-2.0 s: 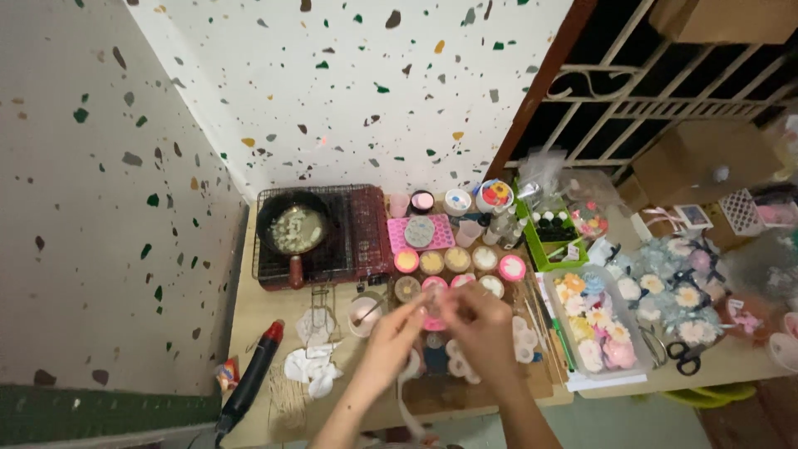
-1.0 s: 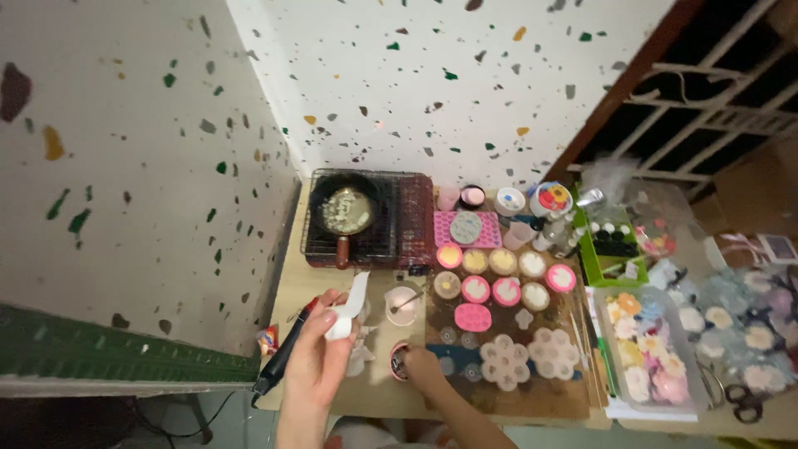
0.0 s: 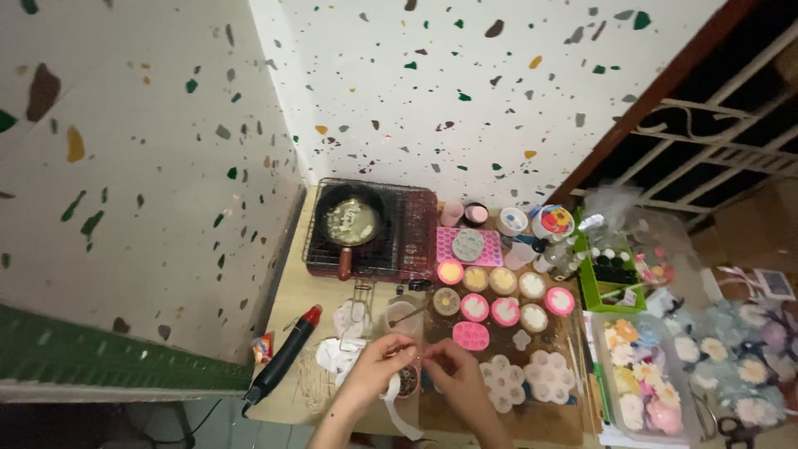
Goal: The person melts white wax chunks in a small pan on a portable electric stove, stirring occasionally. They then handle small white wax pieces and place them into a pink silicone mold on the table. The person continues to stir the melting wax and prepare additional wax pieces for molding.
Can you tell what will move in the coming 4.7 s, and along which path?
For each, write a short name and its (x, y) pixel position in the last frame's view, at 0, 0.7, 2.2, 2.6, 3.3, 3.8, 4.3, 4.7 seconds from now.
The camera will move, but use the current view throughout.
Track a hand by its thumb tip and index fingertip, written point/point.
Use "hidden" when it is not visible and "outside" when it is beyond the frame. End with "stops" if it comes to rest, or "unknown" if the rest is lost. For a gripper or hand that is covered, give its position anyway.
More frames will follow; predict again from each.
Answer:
white roll of adhesive dots: (391, 384) (439, 379) (480, 373) (479, 373) (468, 366) (471, 358) (474, 342) (467, 332)
small metal wick tab: (421, 359) hidden (507, 349) (498, 349) (484, 347) (485, 339) (479, 329) (480, 331)
left hand: (409, 351)/(414, 348) (446, 336)/(457, 340) (476, 362)/(494, 349) (474, 364)/(492, 344) (468, 358)/(483, 350) (477, 332)/(478, 328) (474, 327)/(474, 326) (474, 329)/(478, 319)
right hand: (425, 364)/(426, 359) (480, 361)/(479, 355) (513, 356)/(514, 350) (502, 357)/(504, 349) (492, 358)/(496, 348) (487, 353)/(494, 341) (488, 338)/(489, 336) (483, 342)/(486, 337)

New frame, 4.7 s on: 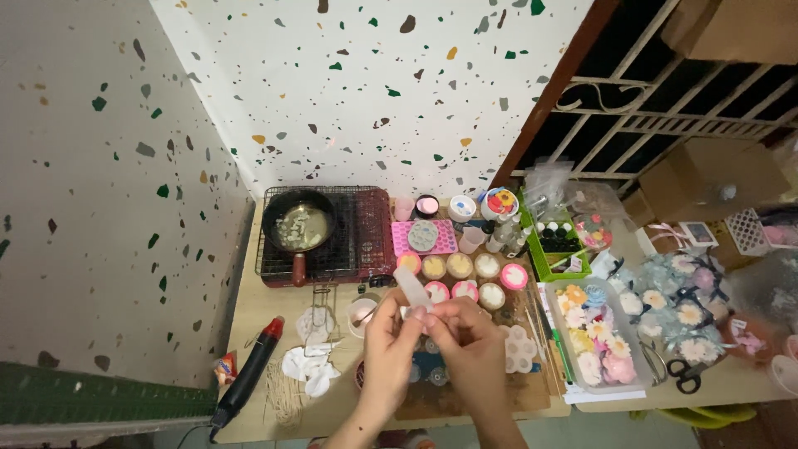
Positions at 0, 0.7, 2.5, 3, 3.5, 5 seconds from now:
white roll of adhesive dots: (413, 314) (410, 328) hidden hidden hidden (367, 376)
small metal wick tab: (425, 312) (419, 332) hidden hidden hidden hidden
left hand: (418, 310)/(421, 301) (401, 305)/(407, 299) (364, 292)/(361, 292) (385, 291)/(365, 290) (365, 291)/(358, 291) (404, 379)/(405, 365)
right hand: (429, 322)/(431, 316) (424, 336)/(424, 329) (558, 438)/outside unknown

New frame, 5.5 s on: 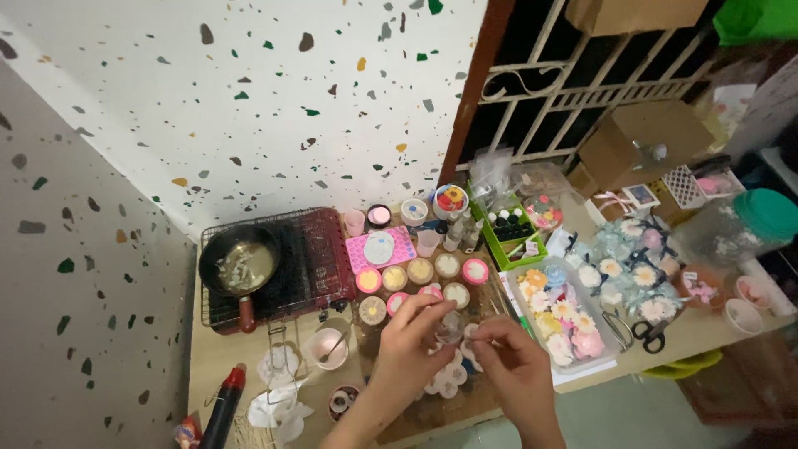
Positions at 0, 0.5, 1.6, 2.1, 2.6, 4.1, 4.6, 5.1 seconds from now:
white roll of adhesive dots: (339, 402) (339, 402) (339, 402) (339, 402) (339, 402) (418, 198) (421, 194) (423, 200)
pink tub of metal wick tabs: (344, 403) (344, 403) (344, 403) (348, 403) (352, 404) (421, 202) (421, 198) (423, 206)
clear tealight cup: (449, 329) (437, 352) (407, 352) (368, 388) hidden hidden hidden hidden
small metal wick tab: (470, 333) (442, 344) (412, 351) hidden hidden hidden hidden hidden
left hand: (453, 347)/(452, 305) (448, 359)/(449, 321) (413, 361)/(410, 329) (372, 385)/(354, 344) (319, 430)/(315, 424) unknown
right hand: (480, 342)/(479, 335) (449, 350)/(454, 340) (418, 349)/(420, 341) (399, 369)/(400, 364) (365, 412)/(371, 371) (411, 212)/(427, 189) (413, 215)/(429, 186) (411, 223)/(425, 204)

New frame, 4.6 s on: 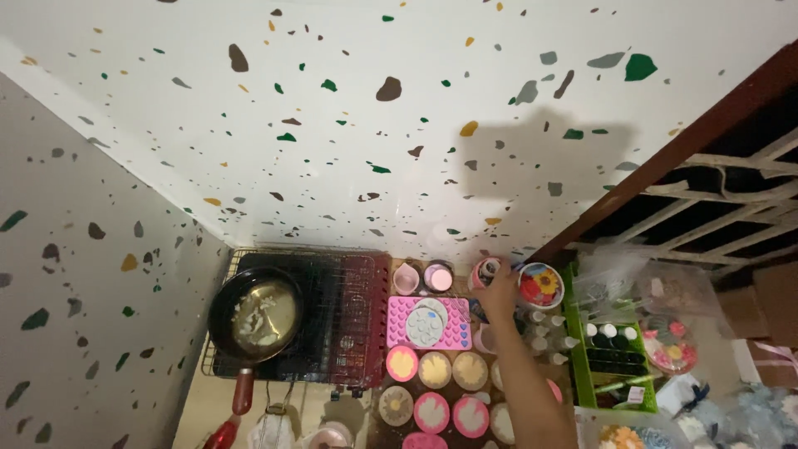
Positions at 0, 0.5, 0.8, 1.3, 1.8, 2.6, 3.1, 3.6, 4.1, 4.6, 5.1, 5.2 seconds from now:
right hand: (471, 290)/(503, 258) (461, 342)/(491, 317) (414, 445)/(413, 409) outside outside outside outside outside outside (385, 435)/(403, 403) outside/(350, 434) outside/(341, 443)

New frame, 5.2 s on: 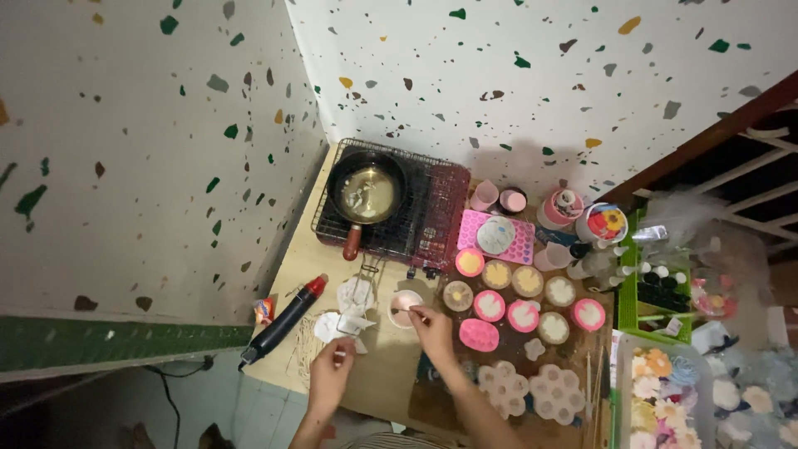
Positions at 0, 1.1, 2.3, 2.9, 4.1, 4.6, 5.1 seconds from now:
small metal spoon: (405, 309) (374, 165) (374, 174) (374, 189) (383, 169) (376, 193) (373, 195)
left hand: (352, 352)/(352, 343) (341, 276)/(335, 264) (341, 273)/(338, 264) (340, 269)/(337, 260) (349, 265)/(344, 258) stops
right hand: (412, 314)/(413, 308) (391, 174)/(392, 171) (392, 187)/(393, 184) (390, 191)/(392, 190) (401, 186)/(405, 187) (383, 205)/(386, 202) (387, 200)/(390, 198)

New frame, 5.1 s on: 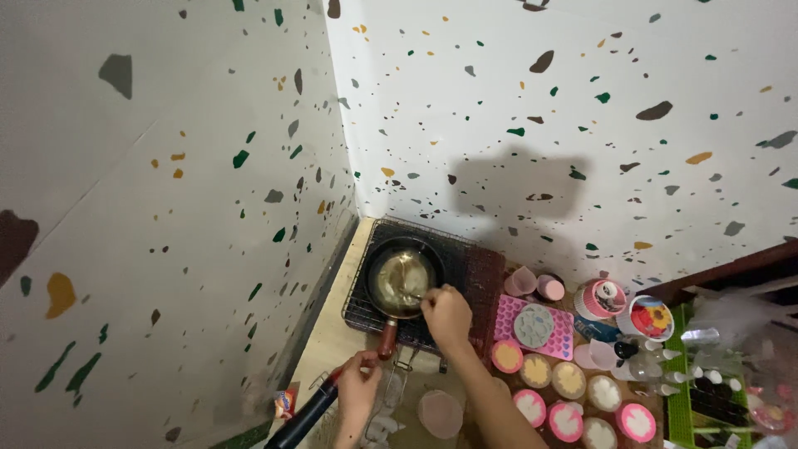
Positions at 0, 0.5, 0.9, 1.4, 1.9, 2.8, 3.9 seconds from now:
small metal spoon: (414, 296) (409, 275) (409, 284) (415, 268) (423, 272) (424, 270) (454, 410)
left hand: (377, 369)/(374, 356) (371, 371)/(365, 357) (369, 369)/(364, 359) (370, 370)/(365, 358) (365, 378)/(361, 365) (365, 387)/(360, 375) (355, 415)/(354, 407)
right hand: (428, 300)/(430, 297) (424, 285)/(427, 283) (426, 288)/(429, 284) (428, 281)/(430, 277) (443, 282)/(448, 280) (440, 284)/(444, 284) (487, 414)/(487, 414)

